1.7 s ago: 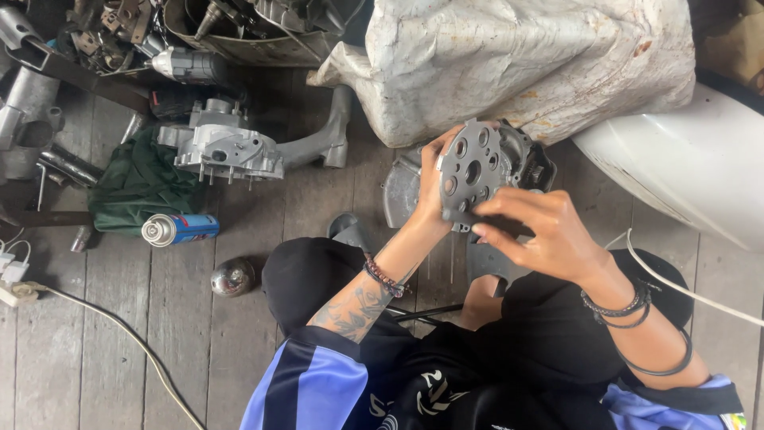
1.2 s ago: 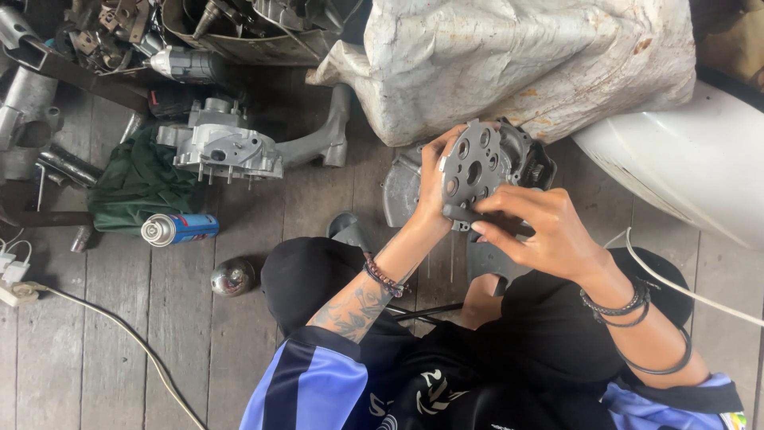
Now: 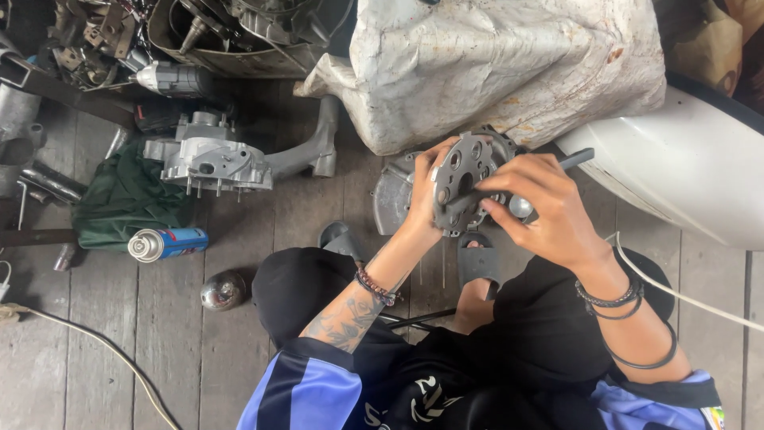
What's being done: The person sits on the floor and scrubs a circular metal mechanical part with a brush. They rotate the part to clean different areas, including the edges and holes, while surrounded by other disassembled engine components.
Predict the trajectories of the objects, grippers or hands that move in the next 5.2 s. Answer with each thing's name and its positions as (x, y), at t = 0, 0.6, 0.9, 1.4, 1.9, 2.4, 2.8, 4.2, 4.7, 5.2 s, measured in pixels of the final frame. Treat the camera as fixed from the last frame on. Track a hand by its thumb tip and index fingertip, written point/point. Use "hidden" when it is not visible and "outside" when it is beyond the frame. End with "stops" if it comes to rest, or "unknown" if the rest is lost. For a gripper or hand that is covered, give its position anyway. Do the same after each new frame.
round metal plate with holes: (462, 182) (466, 177) (464, 179) (461, 181) (461, 181) (462, 179) (463, 182) (470, 184) (465, 183) (479, 186)
long dark scrubbing tool: (516, 183) (507, 179) (508, 180) (499, 195) (514, 182) (508, 191) (505, 191) (509, 194) (507, 194) (535, 175)
left hand: (462, 136)/(487, 152) (460, 137)/(481, 150) (461, 132)/(470, 137) (473, 129)/(484, 137) (465, 130)/(473, 136) (464, 140)/(491, 146) (463, 139)/(488, 146) (471, 145)/(494, 152) (462, 143)/(489, 148) (472, 160)/(497, 159)
right hand: (482, 199)/(476, 189) (461, 215)/(476, 190) (460, 215)/(477, 188) (447, 234)/(464, 207) (461, 215)/(481, 188) (456, 225)/(474, 197) (455, 228)/(473, 198) (459, 228)/(479, 198) (459, 231)/(477, 202) (481, 207)/(507, 181)

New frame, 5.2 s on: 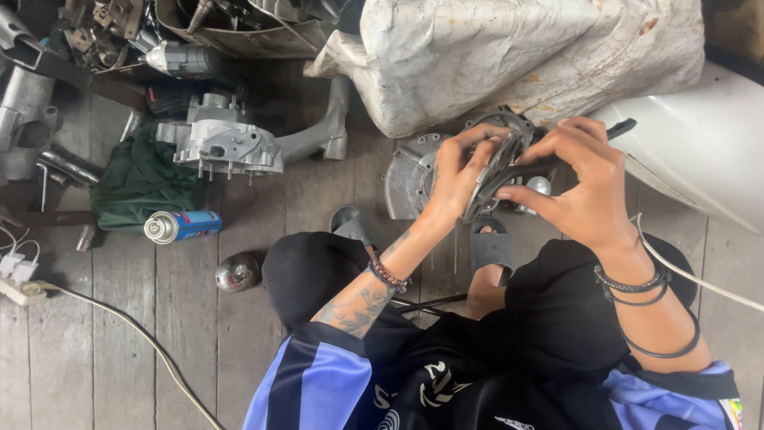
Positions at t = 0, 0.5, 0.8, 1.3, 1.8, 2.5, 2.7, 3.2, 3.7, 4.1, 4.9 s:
round metal plate with holes: (494, 171) (493, 174) (495, 175) (492, 183) (491, 183) (492, 184) (491, 183) (490, 183) (489, 182) (488, 186) (481, 184)
long dark scrubbing tool: (555, 159) (548, 161) (546, 161) (560, 156) (557, 158) (563, 154) (555, 159) (552, 159) (557, 157) (558, 155) (539, 170)
left hand: (488, 143)/(514, 142) (494, 143)/(515, 142) (496, 143)/(517, 148) (499, 145)/(518, 147) (501, 144)/(519, 152) (501, 144)/(520, 150) (502, 143)/(518, 151) (503, 144)/(519, 150) (502, 142)/(518, 154) (526, 159)/(519, 160) (503, 140)/(507, 169)
right hand: (496, 193)/(525, 166) (495, 195)/(524, 166) (495, 195)/(522, 168) (508, 181)/(536, 154) (504, 189)/(532, 160) (508, 178)/(537, 153) (502, 189)/(527, 161) (501, 191)/(528, 162) (503, 186)/(531, 157) (504, 180)/(534, 153) (485, 201)/(510, 174)

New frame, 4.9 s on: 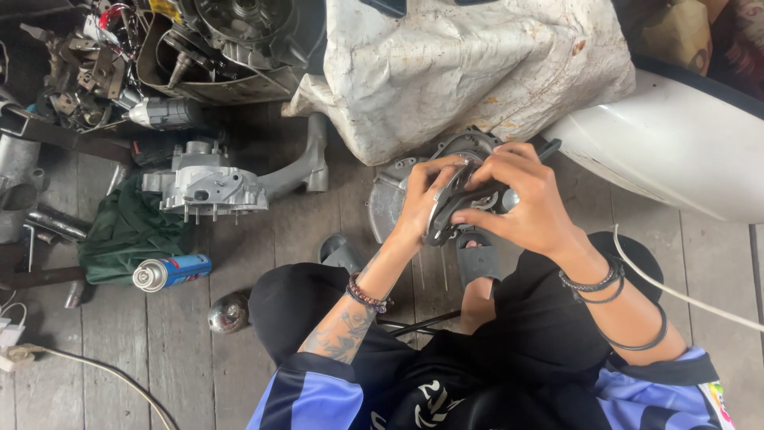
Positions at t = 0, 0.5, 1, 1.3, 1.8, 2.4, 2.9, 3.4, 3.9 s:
long dark scrubbing tool: (497, 184) (512, 170) (498, 181) (497, 184) (513, 168) (507, 172) (502, 178) (508, 172) (502, 177)
left hand: (462, 160)/(470, 186) (464, 158)/(478, 183) (471, 161)/(473, 179) (465, 156)/(475, 182) (464, 154)/(474, 182) (474, 160)/(474, 178) (476, 168)/(471, 181) (468, 159)/(475, 182) (459, 160)/(468, 186)
right hand: (452, 217)/(472, 190) (470, 196)/(490, 169) (459, 212)/(478, 185) (455, 218)/(475, 190) (470, 192)/(490, 167) (466, 201)/(486, 173) (462, 210)/(480, 182) (467, 200)/(487, 173) (461, 205)/(481, 180)

